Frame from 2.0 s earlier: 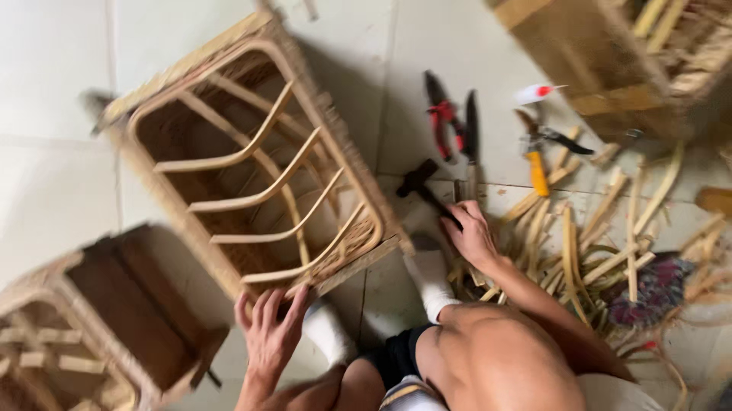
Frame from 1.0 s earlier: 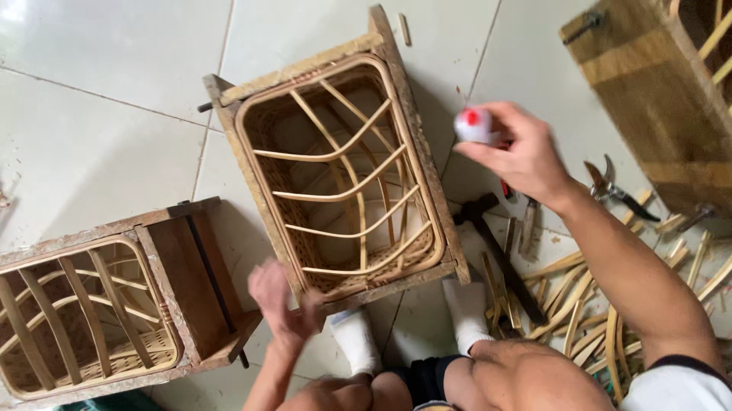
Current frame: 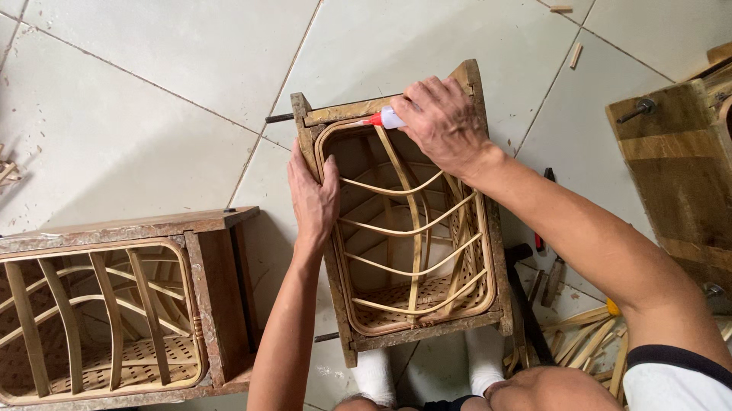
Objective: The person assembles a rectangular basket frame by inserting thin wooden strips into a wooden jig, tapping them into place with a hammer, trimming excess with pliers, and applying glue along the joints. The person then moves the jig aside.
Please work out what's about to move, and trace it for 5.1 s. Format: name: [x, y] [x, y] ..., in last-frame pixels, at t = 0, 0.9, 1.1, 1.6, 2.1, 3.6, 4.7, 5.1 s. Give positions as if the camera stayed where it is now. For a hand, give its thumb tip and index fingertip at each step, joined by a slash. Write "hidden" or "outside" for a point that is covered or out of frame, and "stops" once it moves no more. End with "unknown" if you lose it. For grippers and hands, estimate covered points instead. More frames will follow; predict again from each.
white glue bottle with red cap: [389, 118] [417, 115] [420, 115] [446, 114] [471, 111] [492, 234] [499, 311] [502, 334]
left hand: [330, 159]/[295, 136] [328, 160]/[293, 137] [327, 161]/[292, 138] [323, 164]/[290, 138] [321, 167]/[287, 143] [316, 163]/[293, 151] [340, 322]/[331, 309] [381, 347]/[371, 320]
right hand: [398, 122]/[396, 101] [428, 108]/[427, 98] [429, 105]/[431, 99] [458, 101]/[458, 96] [481, 104]/[484, 96] [492, 238]/[487, 240] [495, 316]/[498, 320] [498, 334]/[502, 343]

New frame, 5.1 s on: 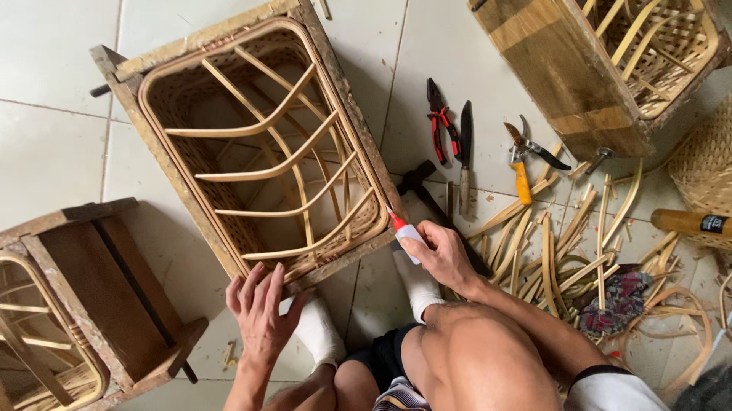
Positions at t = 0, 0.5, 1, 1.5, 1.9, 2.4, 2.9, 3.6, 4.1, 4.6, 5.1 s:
white glue bottle with red cap: [408, 237] [419, 234] [405, 228] [383, 233] [362, 241] [339, 249] [319, 257] [291, 232] [231, 228] [212, 202] [205, 191]
left hand: [305, 290]/[279, 265] [266, 283]/[213, 262] [269, 283]/[241, 260] [277, 282]/[239, 254] [277, 279]/[239, 249] [277, 280]/[239, 248] [278, 280]/[239, 243] [268, 273]/[242, 243] [261, 266]/[244, 242] stops
right hand: [406, 240]/[417, 249] [426, 249]/[422, 217] [418, 229]/[407, 212] [400, 238]/[384, 220] [381, 245]/[363, 228] [359, 253]/[338, 237] [339, 259]/[318, 244] [308, 220]/[289, 212] [231, 206]/[212, 209] [201, 178]/[194, 175] [196, 173]/[185, 170]

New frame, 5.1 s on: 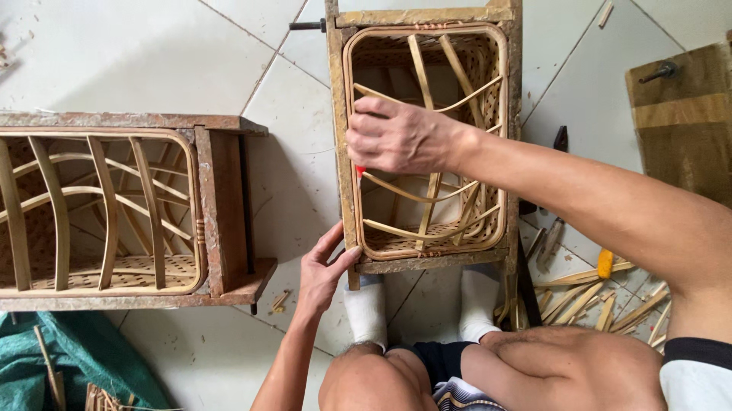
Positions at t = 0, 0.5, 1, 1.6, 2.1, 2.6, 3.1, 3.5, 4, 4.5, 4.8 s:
white glue bottle with red cap: [360, 167] [366, 112] [356, 102] [351, 74] [360, 32] [412, 38] [425, 41] [447, 41] [489, 43] [501, 49] [521, 59]
left hand: [357, 252]/[346, 222] [358, 255]/[345, 223] [357, 257]/[344, 225] [357, 260]/[344, 225] [357, 263]/[343, 228] [354, 266]/[341, 230] [355, 266]/[341, 231] [351, 268]/[337, 235] [342, 272]/[326, 242] [335, 273]/[321, 244] [332, 272]/[318, 246]
right hand: [360, 148]/[353, 142] [364, 90]/[356, 88] [350, 73]/[349, 73] [350, 49]/[350, 49] outside [423, 31]/[426, 19] [441, 26]/[444, 22] [460, 34]/[469, 31] [499, 37]/[509, 33] [514, 43]/[520, 37] [529, 67]/[542, 49]

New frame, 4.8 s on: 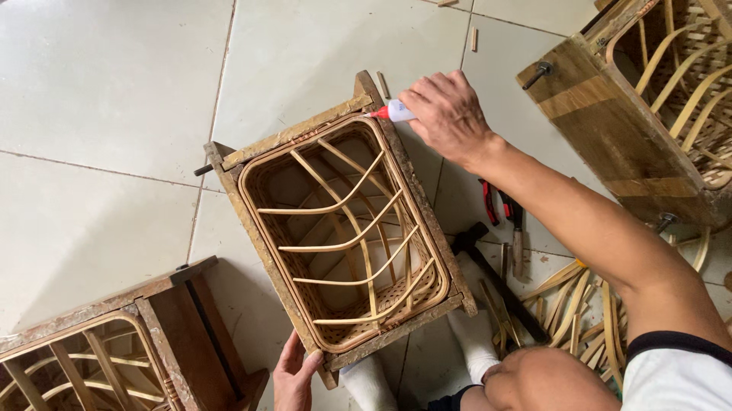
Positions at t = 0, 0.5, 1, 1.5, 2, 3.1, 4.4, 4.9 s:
white glue bottle with red cap: [396, 111] [344, 123] [415, 182] [408, 169] [425, 200] [440, 232] [476, 301] [468, 299]
left hand: [319, 352]/[302, 328] [319, 351]/[301, 326] [316, 357]/[300, 330] [314, 354]/[299, 331] [314, 352]/[300, 327] [313, 347]/[301, 321] [347, 350]/[302, 329] [349, 349]/[305, 329]
right hand: [407, 114]/[408, 98] [354, 111]/[354, 105] [416, 182]/[414, 183] [407, 166]/[410, 177] [427, 200]/[425, 208] [443, 231]/[440, 240] [482, 315]/[480, 289] [485, 305]/[473, 287]

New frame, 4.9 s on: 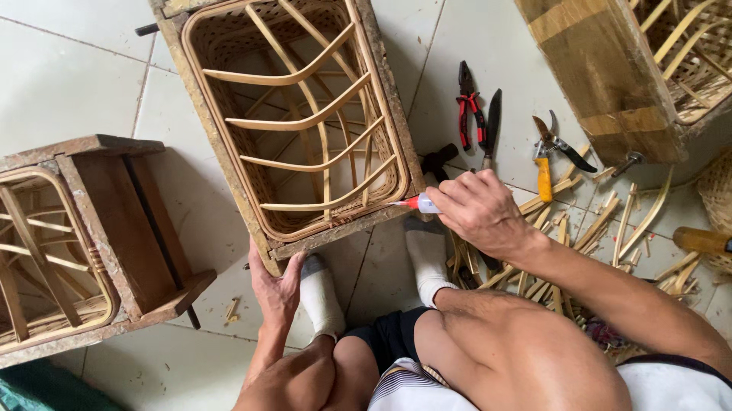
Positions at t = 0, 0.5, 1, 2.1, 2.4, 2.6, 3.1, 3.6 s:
white glue bottle with red cap: [426, 203] [406, 205] [371, 208] [322, 214] [405, 126] [440, 126] [414, 174] [327, 146]
left hand: [301, 254]/[257, 229] [302, 249]/[257, 225] [287, 246]/[259, 220] [283, 243]/[263, 220] [265, 272]/[248, 258] [262, 281]/[253, 268] [270, 262]/[260, 246] [266, 227]/[259, 211]
right hand: [441, 212]/[431, 189] [422, 212]/[409, 191] [390, 213]/[375, 194] [341, 214]/[326, 195] [406, 142]/[406, 108] [430, 148]/[439, 123] [417, 173]/[416, 183] [342, 152]/[323, 123]

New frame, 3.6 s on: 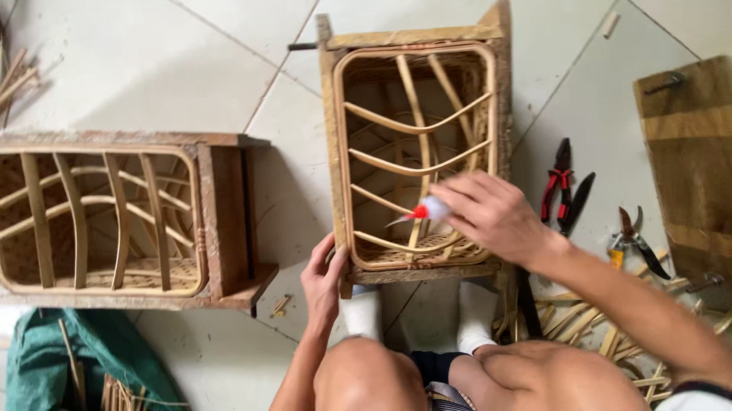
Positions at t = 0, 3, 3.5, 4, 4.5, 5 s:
white glue bottle with red cap: [432, 209] [504, 155] [504, 129] [508, 101] [482, 59] [463, 55]
right hand: [444, 217]/[437, 189] [509, 155]/[495, 164] [509, 122]/[496, 139] [497, 112]/[507, 105] [490, 68]/[495, 47] [476, 63]/[478, 46]

